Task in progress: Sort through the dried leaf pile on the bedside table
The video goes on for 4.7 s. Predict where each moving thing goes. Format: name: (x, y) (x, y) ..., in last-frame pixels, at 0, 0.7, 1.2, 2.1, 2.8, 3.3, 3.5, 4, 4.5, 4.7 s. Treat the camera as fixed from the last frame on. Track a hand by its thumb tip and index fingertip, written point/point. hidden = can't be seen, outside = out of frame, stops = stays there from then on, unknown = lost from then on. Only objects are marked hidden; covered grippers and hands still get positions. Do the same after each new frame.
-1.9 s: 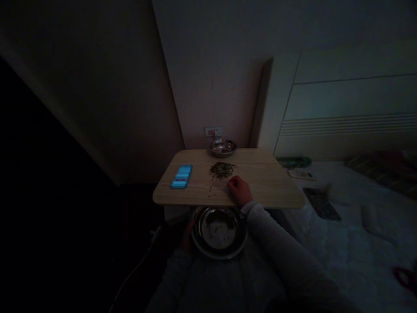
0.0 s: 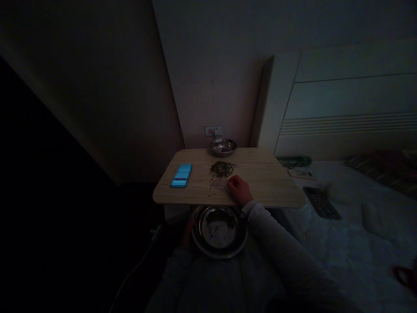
clear plastic scraper: (220, 184) (220, 183) (218, 184) (211, 188) (210, 192) (210, 195) (211, 198) (221, 178) (216, 178) (215, 178)
right hand: (229, 183)/(229, 184) (228, 182)/(227, 183) (226, 182)/(224, 182) (219, 183)/(217, 183) (218, 186)/(215, 186) (217, 189)/(214, 189) (217, 192)/(214, 192) (227, 177)/(225, 177) (223, 177)/(220, 175) (223, 178)/(220, 176)

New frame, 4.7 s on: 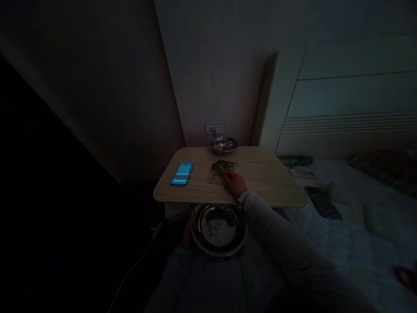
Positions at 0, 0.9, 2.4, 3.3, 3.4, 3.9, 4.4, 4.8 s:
clear plastic scraper: (216, 177) (215, 185) (221, 184) (220, 186) (219, 186) (217, 190) (213, 191) (218, 186)
right hand: (224, 177)/(221, 175) (224, 182)/(220, 181) (230, 181)/(229, 183) (229, 182)/(227, 183) (228, 182)/(226, 183) (225, 186)/(223, 187) (221, 187)/(218, 186) (227, 183)/(223, 183)

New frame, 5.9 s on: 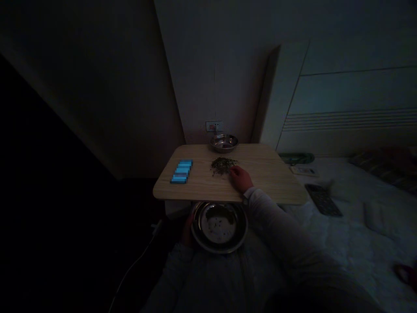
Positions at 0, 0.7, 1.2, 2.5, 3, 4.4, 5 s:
clear plastic scraper: (222, 172) (217, 174) (217, 178) (234, 179) (245, 171) (242, 168) (243, 162)
right hand: (230, 171)/(227, 171) (225, 172)/(223, 171) (224, 176)/(222, 175) (243, 180)/(241, 180) (254, 172)/(252, 171) (254, 172)/(248, 169) (252, 166)/(248, 162)

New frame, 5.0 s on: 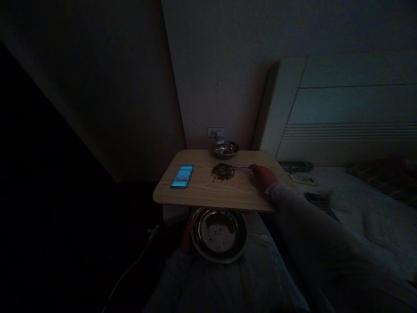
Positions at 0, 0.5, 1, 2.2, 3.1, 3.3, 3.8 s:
clear plastic scraper: (243, 169) (228, 169) (220, 173) (222, 184) (225, 179) (224, 176) (223, 172)
right hand: (253, 173)/(248, 169) (238, 170)/(233, 167) (229, 177)/(223, 171) (232, 187)/(226, 182) (235, 181)/(230, 177) (233, 179)/(228, 174) (233, 175)/(228, 172)

